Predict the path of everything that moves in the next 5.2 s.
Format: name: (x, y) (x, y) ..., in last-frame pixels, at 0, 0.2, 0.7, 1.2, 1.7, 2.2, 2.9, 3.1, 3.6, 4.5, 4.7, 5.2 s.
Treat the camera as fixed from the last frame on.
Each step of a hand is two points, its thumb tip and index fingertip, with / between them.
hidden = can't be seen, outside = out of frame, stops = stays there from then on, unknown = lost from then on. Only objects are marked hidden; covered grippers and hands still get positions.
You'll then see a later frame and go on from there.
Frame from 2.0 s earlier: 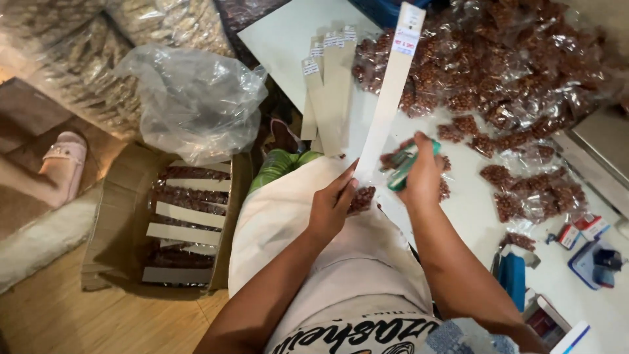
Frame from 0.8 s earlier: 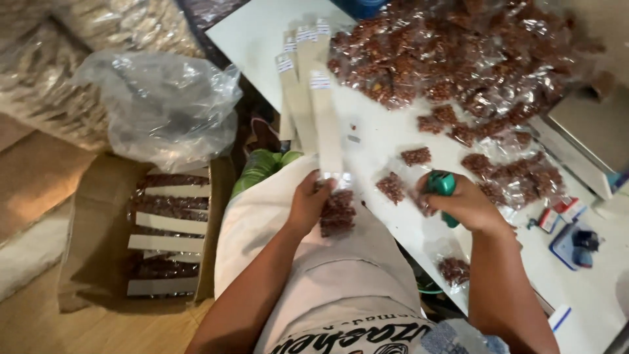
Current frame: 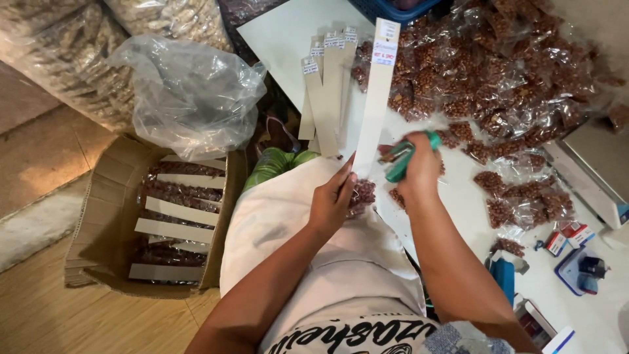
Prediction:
green stapler: (408, 157) (383, 159) (436, 184) (411, 178) (404, 154) (395, 158) (448, 183) (438, 177) (392, 164) (383, 150) (381, 143) (444, 162)
labelled cardboard strip with peanut packets: (374, 116) (392, 113) (352, 169) (355, 151) (370, 138) (368, 148) (337, 159) (338, 161) (364, 153) (375, 153) (365, 150) (333, 163)
small peanut packet: (398, 198) (398, 198) (398, 198) (366, 198) (362, 189) (369, 191) (344, 186) (345, 186) hidden hidden hidden hidden
small peanut packet: (434, 167) (434, 167) (434, 167) (434, 167) (434, 167) (434, 167) (434, 167) (422, 167) (363, 178) (375, 175) (370, 172) (343, 167)
small peanut packet: hidden hidden hidden hidden hidden hidden hidden hidden (450, 134) (450, 134) (450, 134) (434, 163)
small peanut packet: hidden hidden hidden hidden hidden hidden hidden hidden (465, 126) (465, 126) (465, 126) (445, 152)
left hand: (352, 180)/(353, 160) (358, 184)/(361, 159) (345, 171)/(341, 170) (350, 169)/(350, 163) (353, 171)/(356, 160) (360, 180)/(362, 163) (340, 166)/(338, 169) (342, 170)/(339, 165) (353, 162)/(360, 166) (360, 169)/(369, 142) (354, 169)/(356, 149) (334, 161)/(331, 164)
right hand: (406, 135)/(401, 140) (401, 127)/(384, 141) (419, 187)/(439, 190) (391, 187)/(393, 183) (390, 135)/(384, 143) (397, 136)/(400, 141) (438, 194)/(453, 175) (427, 183)/(434, 175) (370, 162)/(376, 161) (402, 117)/(392, 122) (395, 110)/(384, 115) (435, 160)/(448, 150)

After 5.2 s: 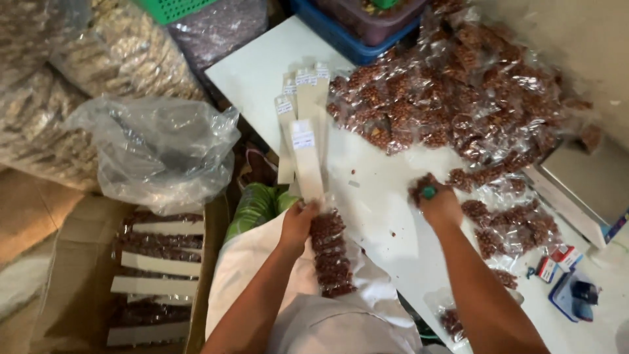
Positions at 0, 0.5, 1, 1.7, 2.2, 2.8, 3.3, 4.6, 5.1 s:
green stapler: (429, 193) (374, 190) (368, 185) (421, 195) (374, 189) (361, 172) (404, 205) (342, 279) (344, 265)
labelled cardboard strip with peanut packets: (316, 206) (342, 197) (344, 202) (322, 208) (339, 200) (344, 204) (325, 193) stops
small peanut packet: (419, 194) (343, 215) (347, 221) (326, 218) hidden hidden hidden hidden hidden
small peanut packet: (429, 183) (418, 209) (418, 209) (411, 209) (340, 207) (347, 211) (326, 192) (325, 185) (329, 185)
left hand: (317, 206)/(314, 207) (331, 196)/(340, 193) (333, 208)/(337, 186) (319, 188)/(315, 195) (329, 187)/(335, 181) (336, 197)/(339, 172) (325, 167)/(312, 166) (321, 163)/(310, 165) (324, 162)/(313, 164)
right hand: (419, 192)/(432, 180) (350, 199)/(355, 192) (381, 145)/(368, 161) (410, 206)/(419, 195) (350, 187)/(357, 191) (376, 130)/(364, 144) (394, 198)/(399, 189) (351, 293)/(336, 267) (347, 278)/(335, 252)

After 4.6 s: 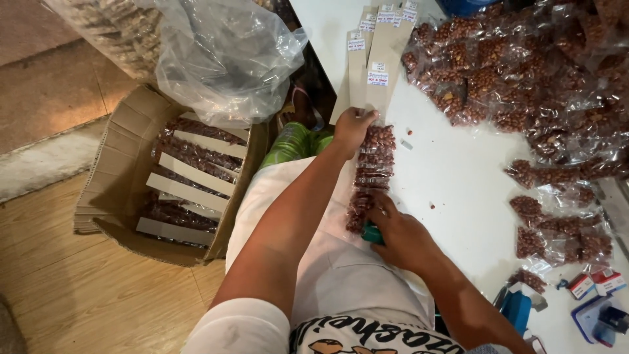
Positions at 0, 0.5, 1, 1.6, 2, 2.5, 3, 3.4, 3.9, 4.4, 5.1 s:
green stapler: (372, 232) (378, 220) (469, 131) (435, 120) (428, 114) (450, 111) (432, 109) (486, 108) (464, 133) (441, 118) (414, 102)
labelled cardboard strip with peanut packets: (374, 150) (377, 150) (373, 162) (379, 151) (383, 151) (387, 154) (384, 156) (370, 155) (369, 158) (375, 158) (384, 157)
small peanut packet: (378, 138) (382, 139) (377, 152) hidden hidden hidden hidden hidden hidden hidden hidden
small peanut packet: hidden hidden hidden (406, 128) (384, 144) (393, 147) (390, 146) (373, 145) (373, 147) hidden hidden
left hand: (382, 114)/(366, 115) (384, 113)/(369, 115) (379, 129)/(364, 130) (377, 121)/(381, 118) (377, 122)/(384, 119) (389, 126)/(394, 111) (389, 127)/(387, 120) (376, 114)/(363, 116) (372, 119)/(364, 123) (380, 121)/(385, 112) (385, 125)/(393, 108)
right hand: (378, 248)/(370, 219) (379, 233)/(373, 205) (459, 142)/(482, 128) (417, 126)/(418, 123) (407, 123)/(410, 125) (465, 74)/(453, 88) (434, 89)/(427, 97) (477, 115)/(490, 95) (458, 141)/(469, 135) (417, 127)/(423, 121) (434, 56)/(423, 75)

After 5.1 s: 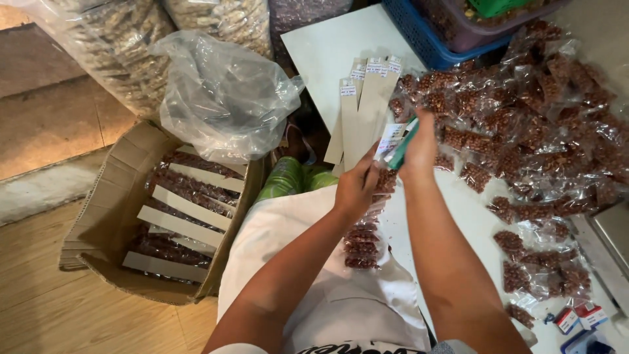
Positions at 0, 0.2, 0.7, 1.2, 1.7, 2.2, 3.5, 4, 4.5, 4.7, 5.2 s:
green stapler: (402, 146) (401, 147) (416, 176) (428, 201) (438, 223) (409, 99) (464, 243) (443, 244) (453, 235) (468, 233) (414, 221)
labelled cardboard strip with peanut packets: (376, 197) (377, 196) (213, 201) (186, 216) hidden hidden hidden hidden hidden hidden hidden
labelled cardboard strip with peanut packets: hidden hidden hidden hidden (371, 116) (372, 122) (383, 114) (425, 177) (431, 154) (430, 154) (476, 162)
small peanut packet: hidden hidden hidden hidden hidden hidden (441, 243) (383, 245) (400, 245) (400, 242) (385, 246)
left hand: (377, 167)/(384, 152) (383, 174)/(388, 164) (201, 193)/(202, 183) (214, 264)/(217, 256) (363, 170)/(337, 148) (347, 175)/(331, 166) (367, 213)/(371, 211) (392, 221)/(392, 220) (409, 224)/(411, 215) (408, 227)/(413, 217) (401, 232)/(403, 220)

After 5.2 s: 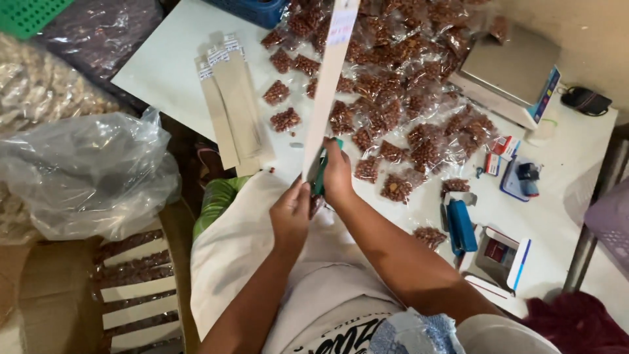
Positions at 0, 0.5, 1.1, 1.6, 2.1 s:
green stapler: (322, 169) (372, 169) (341, 167) (322, 162) (382, 165)
labelled cardboard strip with peanut packets: (326, 88) (289, 150) (296, 116) (309, 95) (289, 136)
small peanut packet: (367, 169) (356, 174) (315, 203) (314, 200) (311, 209)
right hand: (326, 140)/(325, 150) (361, 183)/(369, 169) (320, 184)/(326, 174) (321, 121)/(318, 134) (381, 182)/(393, 161)

